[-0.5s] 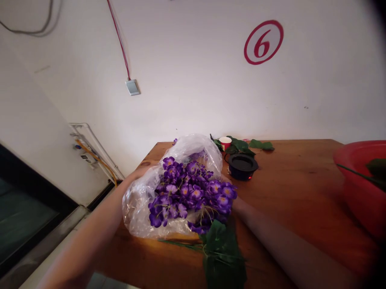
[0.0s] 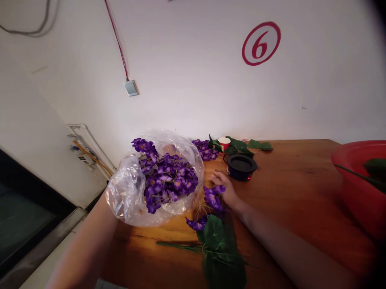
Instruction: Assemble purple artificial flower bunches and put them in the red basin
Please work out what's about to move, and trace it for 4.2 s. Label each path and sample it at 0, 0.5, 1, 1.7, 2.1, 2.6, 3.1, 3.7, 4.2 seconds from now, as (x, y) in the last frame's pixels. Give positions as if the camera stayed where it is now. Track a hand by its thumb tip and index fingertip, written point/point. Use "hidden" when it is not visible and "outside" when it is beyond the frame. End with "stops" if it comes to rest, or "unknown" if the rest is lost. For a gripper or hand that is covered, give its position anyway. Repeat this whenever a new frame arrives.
green leafy stem: (216, 250) (216, 250) (216, 250) (216, 250) (227, 243) (252, 254) stops
purple flower cluster: hidden (209, 190) (212, 185) (251, 194) (256, 193) (256, 194) (259, 192) (258, 197) (253, 201)
small purple flower sprig: (198, 222) (198, 222) (198, 222) (198, 222) (202, 212) (206, 199) (182, 159) hidden hidden

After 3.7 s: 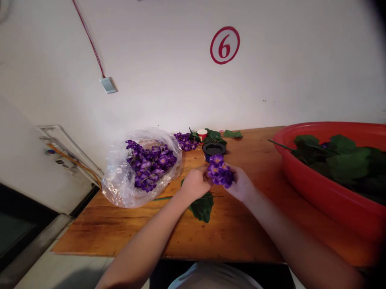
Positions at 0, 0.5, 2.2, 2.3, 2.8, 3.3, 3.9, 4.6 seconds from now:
green leafy stem: (200, 203) (200, 203) (200, 203) (200, 203) (200, 203) (200, 203) (200, 203) (205, 191)
purple flower cluster: (220, 172) (215, 175) (204, 183) (203, 182) (203, 182) (203, 176) (221, 164) (224, 157)
left hand: (209, 180)/(213, 179) (214, 186)/(215, 172) (209, 185)/(208, 188) (209, 186)/(209, 186) (210, 184)/(209, 186) (206, 180)/(208, 183) (201, 169)/(199, 166) (208, 182)/(207, 184)
right hand: (220, 165)/(220, 164) (216, 170)/(214, 166) (208, 174)/(205, 173) (206, 179)/(202, 171) (210, 180)/(203, 181) (209, 179)/(200, 171) (221, 163)/(221, 162) (223, 153)/(223, 152)

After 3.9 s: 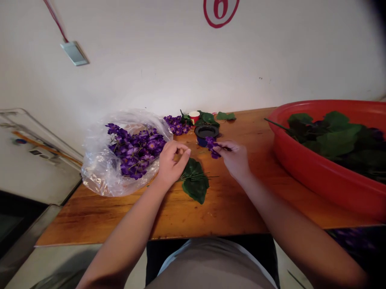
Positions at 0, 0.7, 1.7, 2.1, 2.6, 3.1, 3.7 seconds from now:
green leafy stem: (194, 179) (197, 176) (195, 171) (194, 171) (192, 172) (194, 170) (195, 170)
purple flower cluster: (213, 147) (216, 140) (207, 126) (207, 127) (217, 146) (218, 149) (218, 150)
left hand: (191, 154)/(190, 150) (200, 166)/(198, 169) (200, 163)/(199, 166) stops
right hand: (213, 147)/(213, 145) (215, 136)/(215, 135) (207, 123)/(205, 123) (205, 126)/(205, 126) (216, 144)/(218, 142) (218, 148)/(219, 148) (217, 149)/(220, 148)

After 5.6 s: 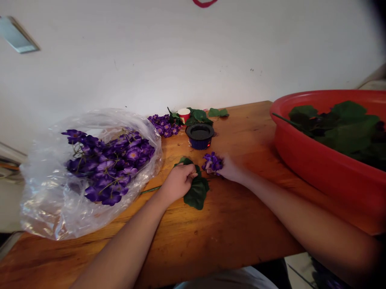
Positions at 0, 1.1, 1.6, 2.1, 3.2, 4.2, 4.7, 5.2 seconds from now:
purple flower cluster: (212, 163) (217, 154) (214, 156) hidden (207, 149) (211, 153) (210, 157) (210, 161)
purple flower cluster: hidden hidden hidden (134, 156) (193, 173) (188, 172) (192, 160) (205, 127)
left hand: (192, 174)/(195, 179) (199, 182)/(199, 181) (196, 176)/(195, 179) unknown
right hand: (207, 171)/(208, 169) (209, 158)/(212, 153) (220, 149)/(220, 144) (136, 162)/(129, 148) (195, 154)/(195, 162) (188, 182)/(180, 174) (199, 155)/(194, 158) (206, 121)/(204, 125)

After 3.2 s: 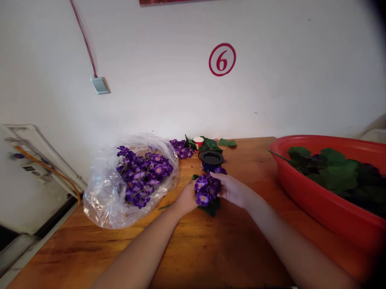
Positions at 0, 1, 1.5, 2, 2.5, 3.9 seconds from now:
green leafy stem: (210, 205) (204, 205) (208, 199) stops
purple flower cluster: (219, 171) (222, 175) (221, 178) (221, 182) (220, 181) (217, 172)
purple flower cluster: (207, 189) (203, 188) (207, 178) (217, 153) (220, 152) (225, 181)
left hand: (210, 195)/(211, 189) (206, 192)/(205, 193) (210, 192)/(206, 181) (210, 192)/(206, 183) (207, 191)/(206, 185) (209, 191)/(205, 193)
right hand: (210, 173)/(209, 180) (203, 196)/(197, 188) (213, 174)/(209, 177) (218, 149)/(217, 152) (221, 149)/(220, 151) (224, 173)/(226, 177)

